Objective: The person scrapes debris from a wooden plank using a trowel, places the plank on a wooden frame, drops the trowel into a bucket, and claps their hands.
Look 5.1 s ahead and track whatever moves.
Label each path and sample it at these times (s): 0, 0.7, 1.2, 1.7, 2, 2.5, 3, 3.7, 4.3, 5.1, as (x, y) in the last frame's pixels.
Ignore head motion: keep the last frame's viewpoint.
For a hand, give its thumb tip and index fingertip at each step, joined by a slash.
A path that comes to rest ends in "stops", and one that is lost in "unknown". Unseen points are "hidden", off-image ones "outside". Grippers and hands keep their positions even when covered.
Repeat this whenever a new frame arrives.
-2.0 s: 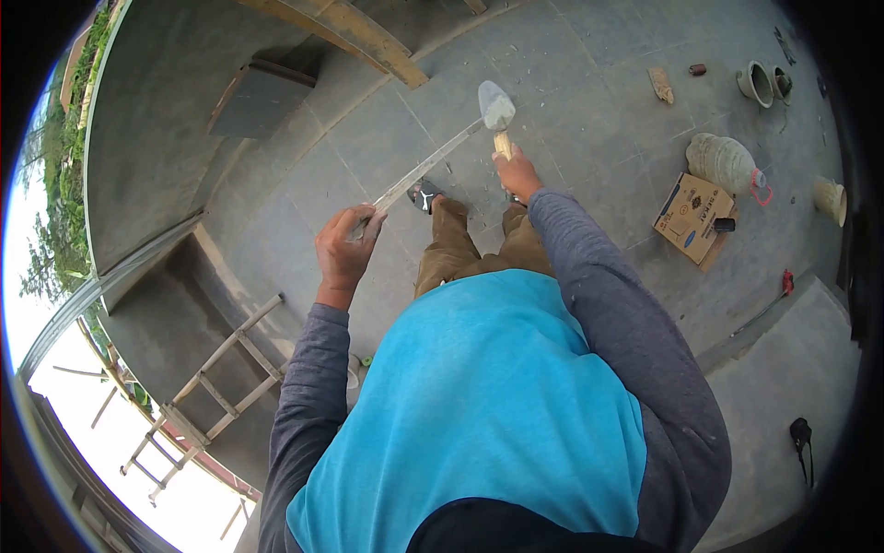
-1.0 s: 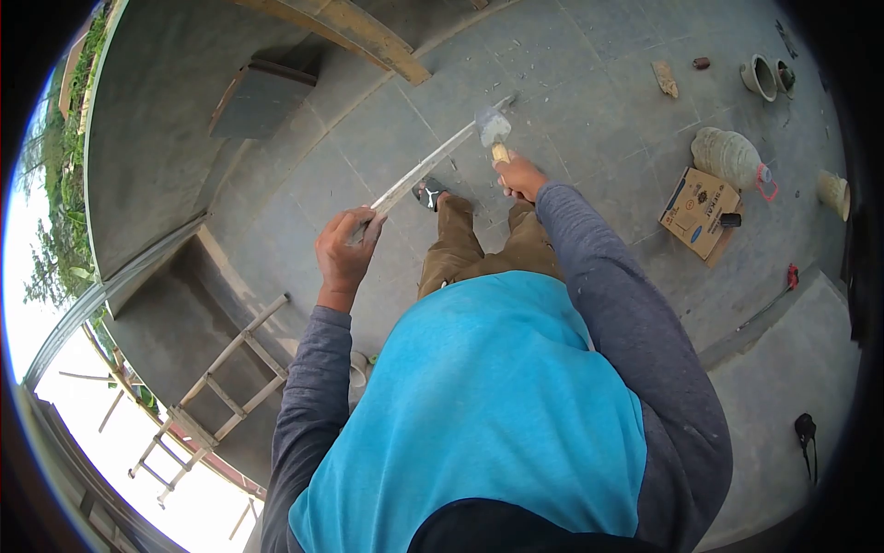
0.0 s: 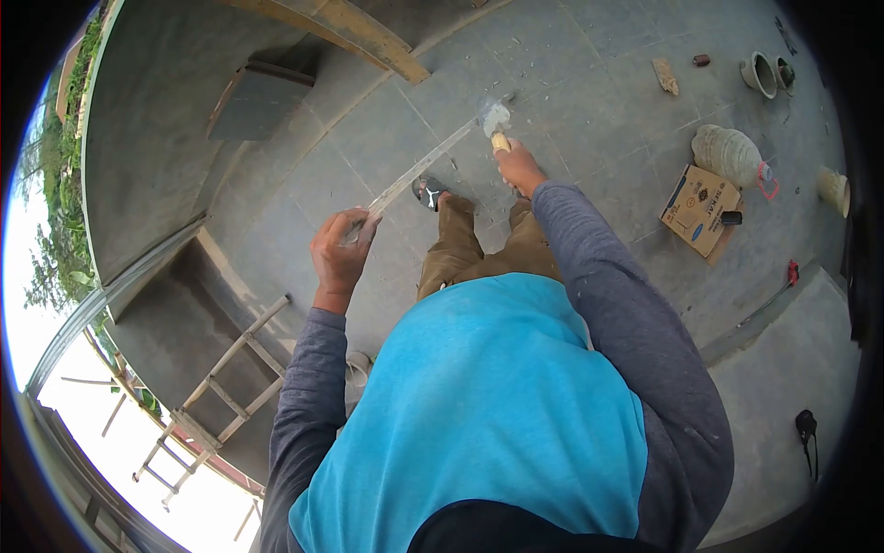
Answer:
long thin wooden plank: (430, 159) (424, 157) (433, 157) (517, 85) outside outside (587, 129) (505, 160) (449, 165) (438, 166)
wooden-handled metal trowel: (496, 126) (494, 124) (498, 132) (578, 77) (647, 8) (638, 69) (623, 138) (558, 132) (555, 120) (506, 127)
left hand: (376, 213)/(365, 210) (373, 208)/(360, 205) (388, 220)/(382, 210) (414, 269)/(407, 256) (447, 212)/(397, 163) unknown
right hand: (496, 147)/(505, 139) (494, 146)/(507, 136) (487, 155)/(490, 161) (510, 94)/(513, 94) (540, 59)/(555, 47) (576, 145)/(593, 110) (605, 201)/(618, 188) (559, 190)/(571, 175) (535, 172)/(549, 162) (492, 181)/(504, 175)

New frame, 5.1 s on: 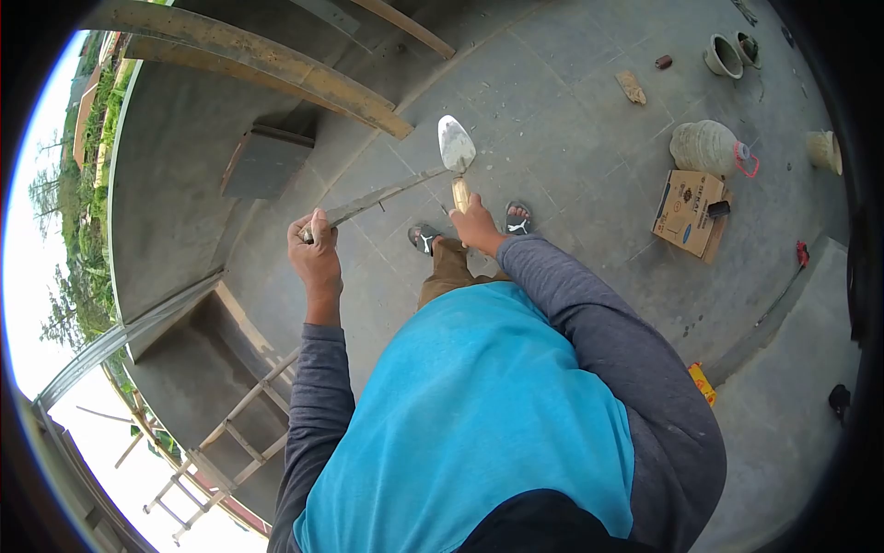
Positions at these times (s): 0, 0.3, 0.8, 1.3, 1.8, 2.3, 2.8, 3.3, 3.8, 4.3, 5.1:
long thin wooden plank: (381, 196) (375, 201) (373, 201) (374, 203) (372, 206) (373, 202) (374, 203) (372, 213) (360, 218) (404, 199) (416, 202)
wooden-handled metal trowel: (459, 162) (441, 185) (444, 179) (455, 166) (440, 190) (442, 177) (421, 180) (407, 190) (431, 185) (466, 151) (466, 173)
left hand: (319, 205)/(319, 212) (311, 214)/(311, 220) (308, 214)/(309, 221) (312, 214)/(311, 221) (306, 220)/(307, 227) (307, 212)/(308, 218) (305, 209)/(308, 215) (300, 233)/(306, 239) (238, 271)/(259, 267) (327, 228)/(335, 228) (357, 223)/(356, 226)
right hand: (451, 211)/(465, 205) (453, 214)/(465, 212) (450, 216)/(465, 211) (451, 212)/(464, 206) (452, 216)/(466, 212) (448, 217)/(459, 206) (449, 227)/(444, 196) (443, 225)/(435, 199) (460, 235)/(456, 205) (480, 202)/(493, 189) (481, 217)/(494, 205)

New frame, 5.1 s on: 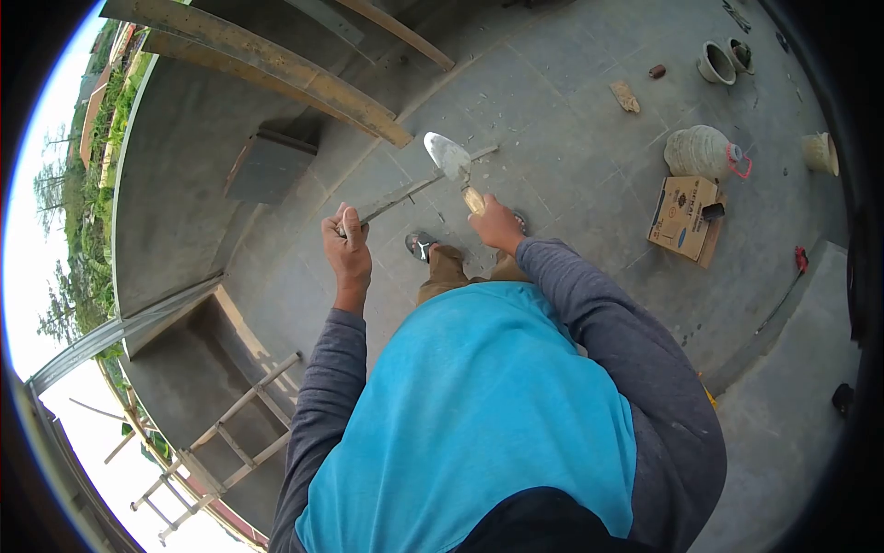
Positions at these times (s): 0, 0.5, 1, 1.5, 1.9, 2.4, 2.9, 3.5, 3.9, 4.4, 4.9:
long thin wooden plank: (409, 191) (412, 189) (411, 184) (410, 178) (409, 178) (408, 175) (415, 168) (420, 167) (418, 175) (411, 180) (400, 179)
wooden-handled metal trowel: (459, 170) (473, 157) (474, 154) (463, 172) (472, 153) (466, 151) (474, 144) (446, 173) (459, 172) (467, 173) (458, 162)
left hand: (351, 208)/(351, 213) (353, 200)/(353, 208) (352, 195)/(349, 207) (347, 188)/(345, 202) (343, 183)/(346, 198) (345, 179)/(347, 194) (354, 168)/(354, 185) (355, 160)/(356, 177) (341, 174)/(347, 191) (334, 184)/(342, 201) (320, 190)/(336, 194)

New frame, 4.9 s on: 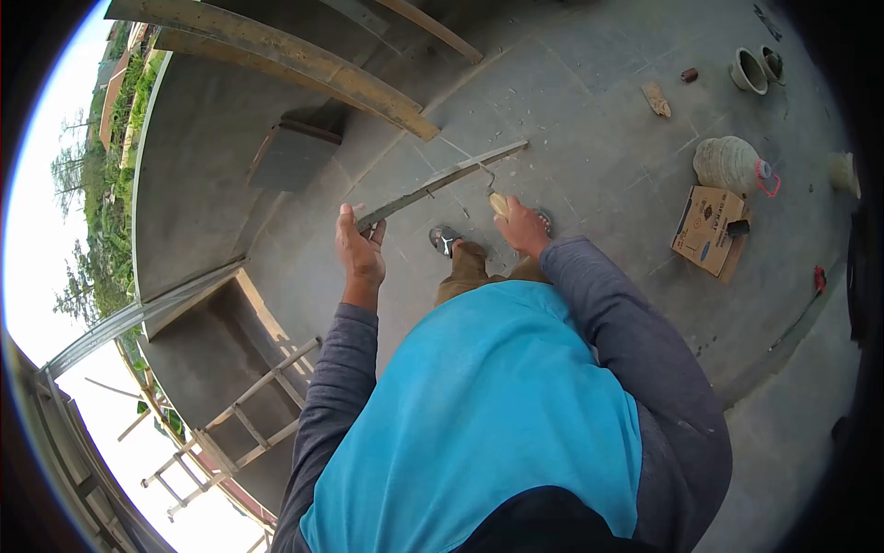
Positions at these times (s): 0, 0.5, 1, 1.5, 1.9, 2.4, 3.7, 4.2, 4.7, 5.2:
long thin wooden plank: (424, 191) (433, 166) (428, 170) (431, 164) (459, 155) (458, 155) (474, 139) (482, 133) (497, 136) (494, 136)
wooden-handled metal trowel: (485, 169) (476, 150) (461, 153) (463, 148) (436, 159) (430, 160) (449, 148) (462, 136) (477, 134) (473, 137)
left hand: (342, 202)/(358, 204) (358, 169)/(366, 169) (355, 169)/(361, 171) (362, 163)/(367, 165) (366, 158)/(371, 160) (365, 161)/(373, 153) (384, 132)/(386, 133) (389, 126)/(394, 120) (393, 128)/(399, 124) (393, 128)/(402, 126)
right hand: (500, 213)/(511, 204) (470, 220)/(484, 209) (461, 231)/(473, 213) (461, 231)/(473, 205) (454, 231)/(465, 209) (449, 236)/(457, 218) (464, 233)/(473, 213) (471, 226)/(480, 208) (473, 234)/(481, 215) (474, 239)/(485, 219)

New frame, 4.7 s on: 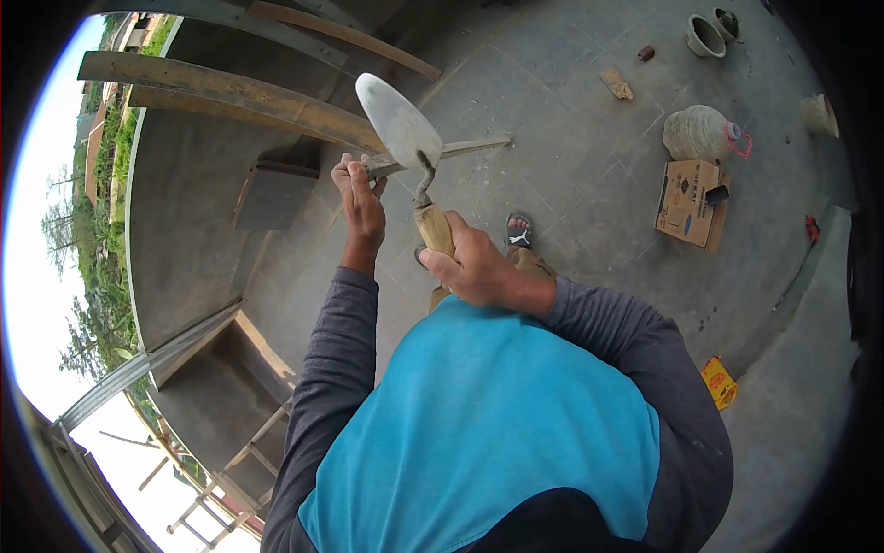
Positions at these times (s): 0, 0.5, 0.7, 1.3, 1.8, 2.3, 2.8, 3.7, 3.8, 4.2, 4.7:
long thin wooden plank: (446, 151) (444, 151) (451, 148) (429, 154) (456, 141) (439, 157) (434, 169) (432, 179) (433, 177) (433, 179) (430, 184)
wooden-handled metal trowel: (420, 153) (417, 157) (431, 152) (453, 148) (434, 160) (441, 188) (462, 203) (481, 201) (476, 200) (496, 193) (483, 185)
left hand: (348, 161)/(355, 155) (349, 160)/(359, 157) (352, 156)/(361, 155) (351, 158)/(356, 160) (358, 149)/(359, 145) (379, 163)/(374, 158) (368, 185)/(365, 177) (367, 199)/(364, 189) (365, 201)/(363, 192) (360, 204)/(359, 196) (353, 213)/(353, 207)
right hand: (429, 246)/(437, 228) (430, 251)/(442, 231) (436, 252)/(447, 222) (464, 228)/(469, 203) (441, 232)/(450, 226) (476, 246)/(486, 219) (497, 253)/(501, 231) (509, 252)/(512, 233) (511, 247)/(515, 229) (521, 236)/(523, 219) (520, 222)/(522, 207)

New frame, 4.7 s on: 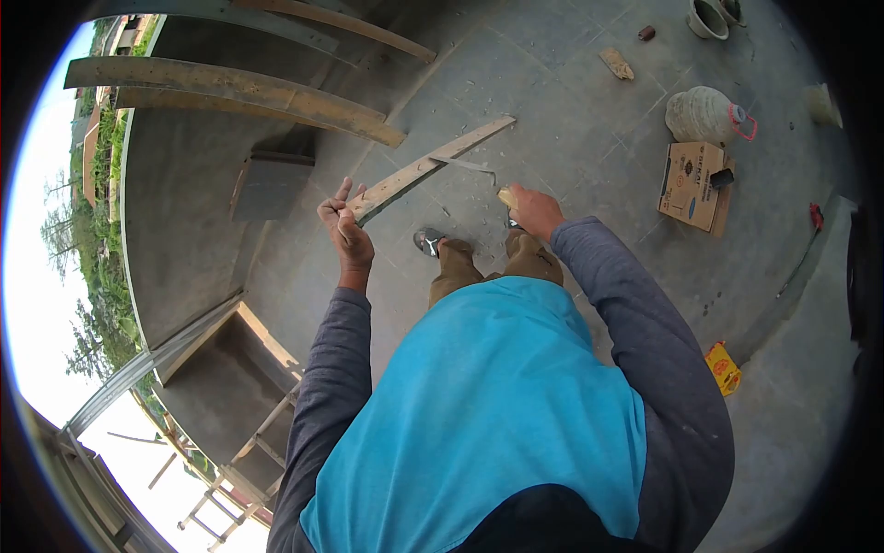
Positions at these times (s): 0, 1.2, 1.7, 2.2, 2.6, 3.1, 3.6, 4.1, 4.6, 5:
long thin wooden plank: (421, 169) (408, 157) (411, 151) (415, 143) (425, 127) (477, 121) (466, 137) stops
wooden-handled metal trowel: (479, 167) (410, 174) (428, 155) (458, 125) (481, 143) (621, 201) (617, 202) (613, 203) stops
left hand: (341, 202)/(342, 196) (335, 176)/(352, 179) (335, 169)/(351, 171) (348, 155)/(363, 154) (378, 120)/(389, 121) (419, 96)/(423, 96) (437, 127)/(423, 125) (428, 152)/(416, 143) (437, 149)/(425, 132) (436, 154)/(423, 133)
right hand: (518, 205)/(520, 189) (433, 240)/(439, 208) (448, 221)/(456, 193) (456, 202)/(466, 181) (490, 213)/(495, 196) (592, 225)/(597, 231) stops

